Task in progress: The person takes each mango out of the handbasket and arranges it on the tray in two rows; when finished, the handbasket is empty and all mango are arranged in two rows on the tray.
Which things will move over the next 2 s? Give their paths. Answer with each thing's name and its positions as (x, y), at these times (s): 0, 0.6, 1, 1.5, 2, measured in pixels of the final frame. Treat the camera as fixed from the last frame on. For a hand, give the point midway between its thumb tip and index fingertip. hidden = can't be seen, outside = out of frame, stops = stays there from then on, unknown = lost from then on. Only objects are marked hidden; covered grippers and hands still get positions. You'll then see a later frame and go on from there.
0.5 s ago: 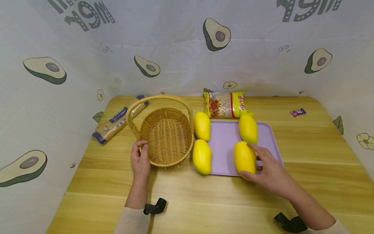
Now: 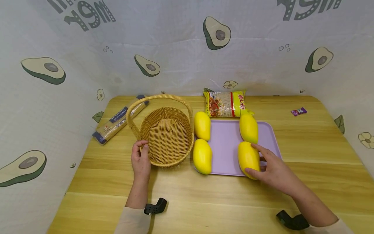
right hand: (255, 158) (258, 158) (259, 158) (261, 158) (267, 157)

